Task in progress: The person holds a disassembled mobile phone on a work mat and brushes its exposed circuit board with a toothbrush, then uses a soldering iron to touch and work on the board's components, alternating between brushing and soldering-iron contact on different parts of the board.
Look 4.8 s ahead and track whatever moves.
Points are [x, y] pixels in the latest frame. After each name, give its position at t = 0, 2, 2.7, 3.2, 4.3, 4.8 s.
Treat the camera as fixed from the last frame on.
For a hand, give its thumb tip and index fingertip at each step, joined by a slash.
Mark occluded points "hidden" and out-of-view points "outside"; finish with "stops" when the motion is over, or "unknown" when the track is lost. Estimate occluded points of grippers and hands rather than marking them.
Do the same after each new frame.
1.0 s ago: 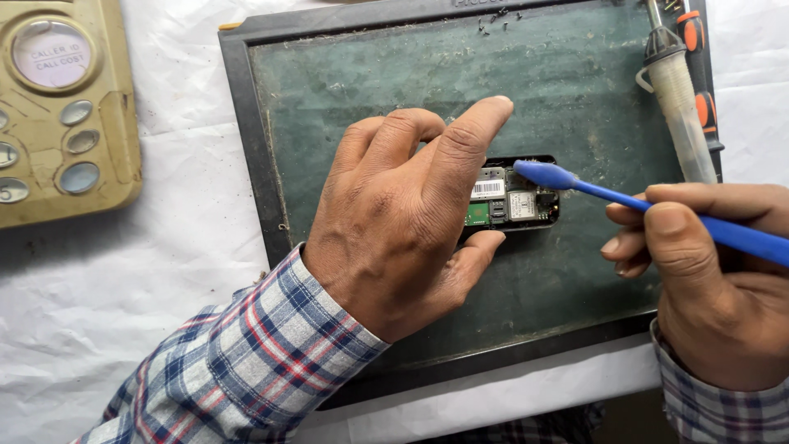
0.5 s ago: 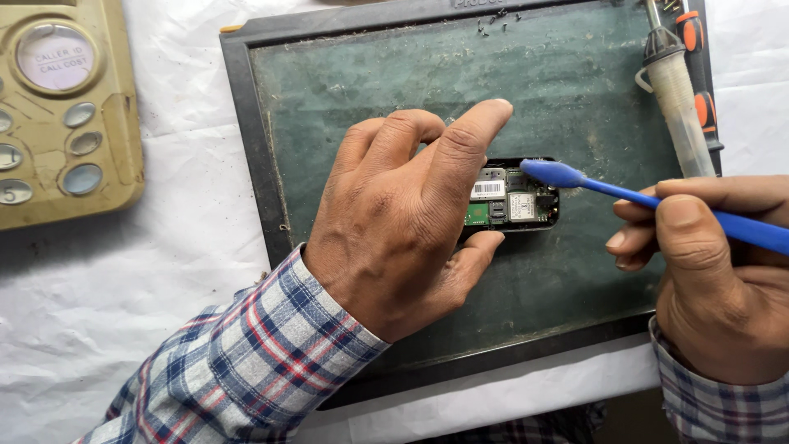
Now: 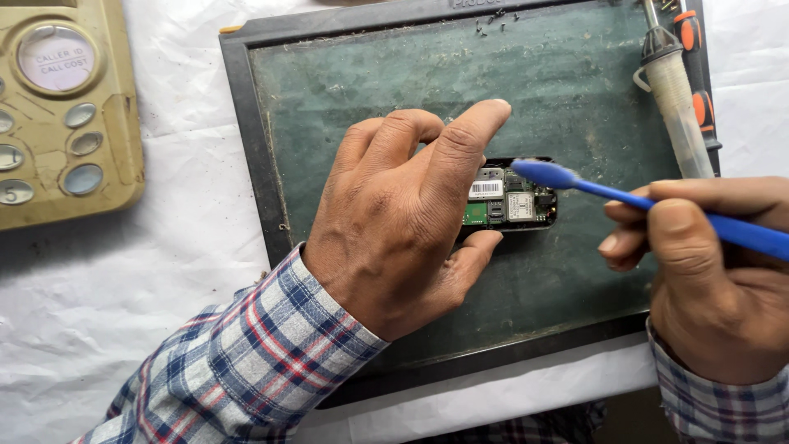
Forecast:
blue toothbrush: [644, 203] hidden [600, 155] stops
disassembled mobile phone: [472, 197] [471, 197] [467, 200] [466, 200] [481, 217] [465, 194]
soldering iron: [666, 65] [666, 65] [666, 65] [666, 65] [666, 65] [664, 81]
left hand: [490, 239]/[499, 94] [488, 240]/[498, 96] [478, 246]/[489, 99] [458, 242]/[490, 99] [469, 255]/[488, 137] [458, 228]/[466, 107]

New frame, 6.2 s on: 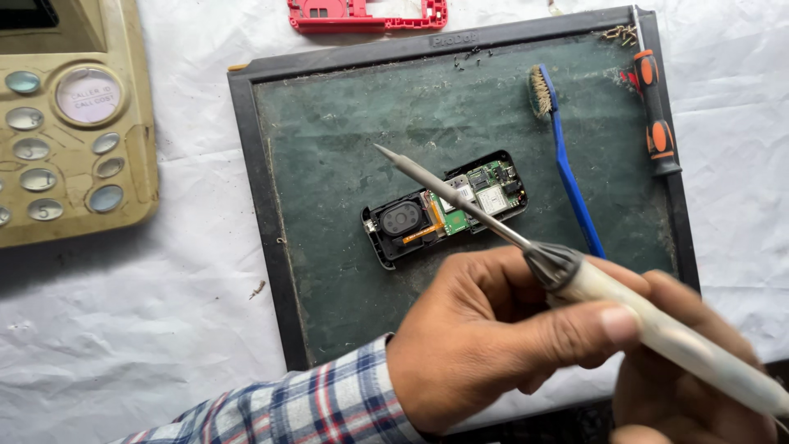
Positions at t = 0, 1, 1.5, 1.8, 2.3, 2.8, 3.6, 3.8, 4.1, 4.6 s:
disassembled mobile phone: [444, 211] [463, 210] [473, 218] stops
soldering iron: [582, 281] [628, 303] [610, 323] [601, 326] [596, 324] stops
left hand: [606, 313]/[624, 312] [457, 256]/[432, 147] [466, 271]/[431, 224] stops
right hand: [634, 416]/[647, 293] [655, 320]/[667, 267] [627, 346]/[651, 302] [620, 348]/[647, 307] [615, 352]/[643, 308] [619, 348]/[641, 302] stops

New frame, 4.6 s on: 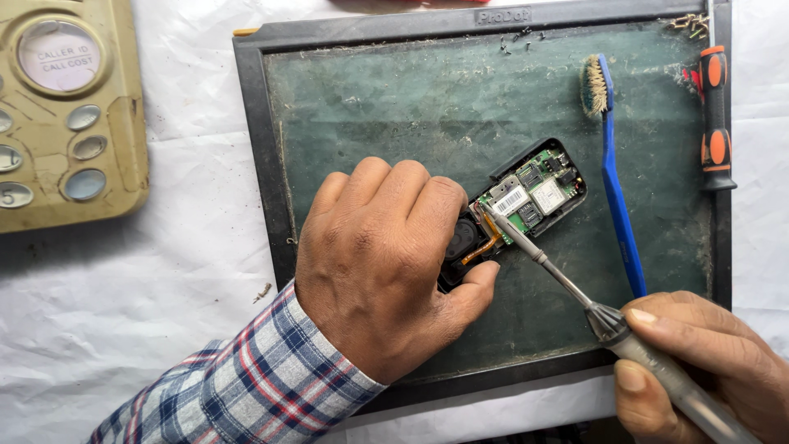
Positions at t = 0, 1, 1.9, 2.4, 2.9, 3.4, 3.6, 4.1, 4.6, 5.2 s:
soldering iron: [626, 345] [630, 339] [625, 337] [643, 344] [638, 345] [625, 343] [628, 344] [628, 346] [638, 348] [631, 347]
left hand: [483, 270]/[448, 226] [483, 267]/[449, 227] [483, 270]/[449, 225] [483, 270]/[453, 222] [481, 270]/[459, 228] [482, 269]/[459, 230] [481, 269]/[459, 230] [481, 269]/[481, 196] [480, 270]/[463, 223] [479, 268]/[469, 224]
right hand: [622, 356]/[652, 309] [655, 319]/[634, 320] [661, 333]/[639, 340] [670, 329]/[638, 340] [659, 332]/[632, 341] [639, 345]/[641, 318] [646, 344]/[638, 341] [651, 331]/[633, 344] [660, 330]/[631, 342] [644, 339]/[648, 307]

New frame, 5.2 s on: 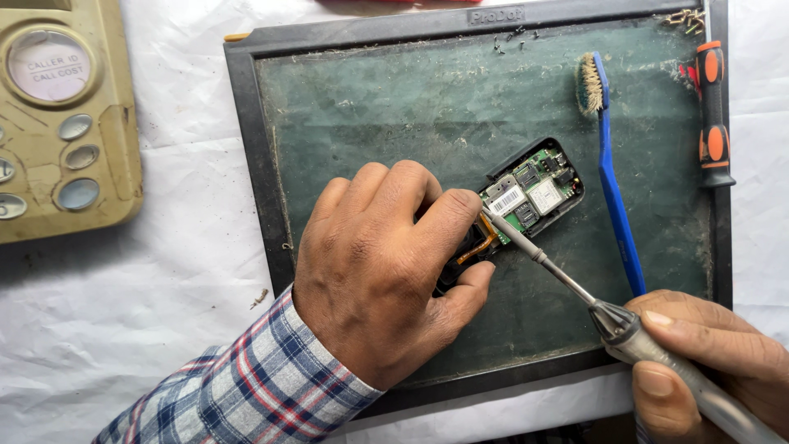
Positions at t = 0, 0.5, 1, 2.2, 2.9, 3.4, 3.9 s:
soldering iron: [634, 344] [633, 344] [662, 343] [631, 343] [661, 360] [661, 367] [663, 372]
left hand: [478, 269]/[467, 225] [479, 268]/[471, 224] [476, 273]/[482, 198] [476, 268]/[459, 203] [476, 271]/[461, 196] stops
right hand: [646, 336]/[650, 304] [653, 345]/[662, 316] [689, 322]/[652, 332] [641, 318]/[630, 309] [699, 367]/[701, 318] [696, 377]/[694, 325] [692, 373]/[686, 326]

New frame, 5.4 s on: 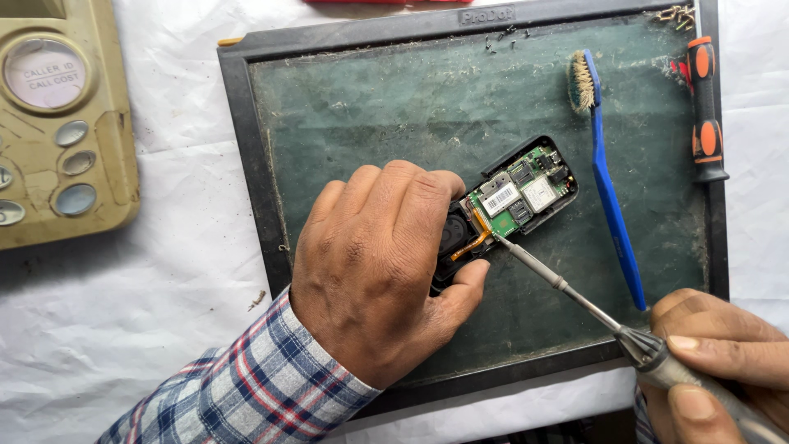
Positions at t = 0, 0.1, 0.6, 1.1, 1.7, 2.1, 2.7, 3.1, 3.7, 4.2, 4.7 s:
disassembled mobile phone: [488, 216] [488, 216] [488, 216] [489, 215] [489, 216] [478, 208] [475, 209] [475, 208] [476, 201] stops
soldering iron: [662, 368] [665, 367] [676, 373] [671, 369] [668, 370] [694, 355] [759, 306] [757, 290] [648, 356] [639, 359] [642, 358]
left hand: [473, 268]/[456, 194] [473, 269]/[456, 196] [472, 270]/[455, 196] [474, 273]/[484, 201] [473, 272]/[484, 205] [461, 260]/[470, 178] [462, 262]/[459, 176] [460, 259]/[470, 181] [459, 262]/[478, 203] stops
right hand: [692, 372]/[693, 325] [692, 366]/[691, 320] [705, 379]/[696, 328] [700, 367]/[684, 337] [698, 372]/[688, 333] [725, 366]/[718, 313] outside/[741, 297] outside/[747, 270] [629, 361]/[651, 313] [621, 353]/[641, 314] [623, 358]/[640, 314]

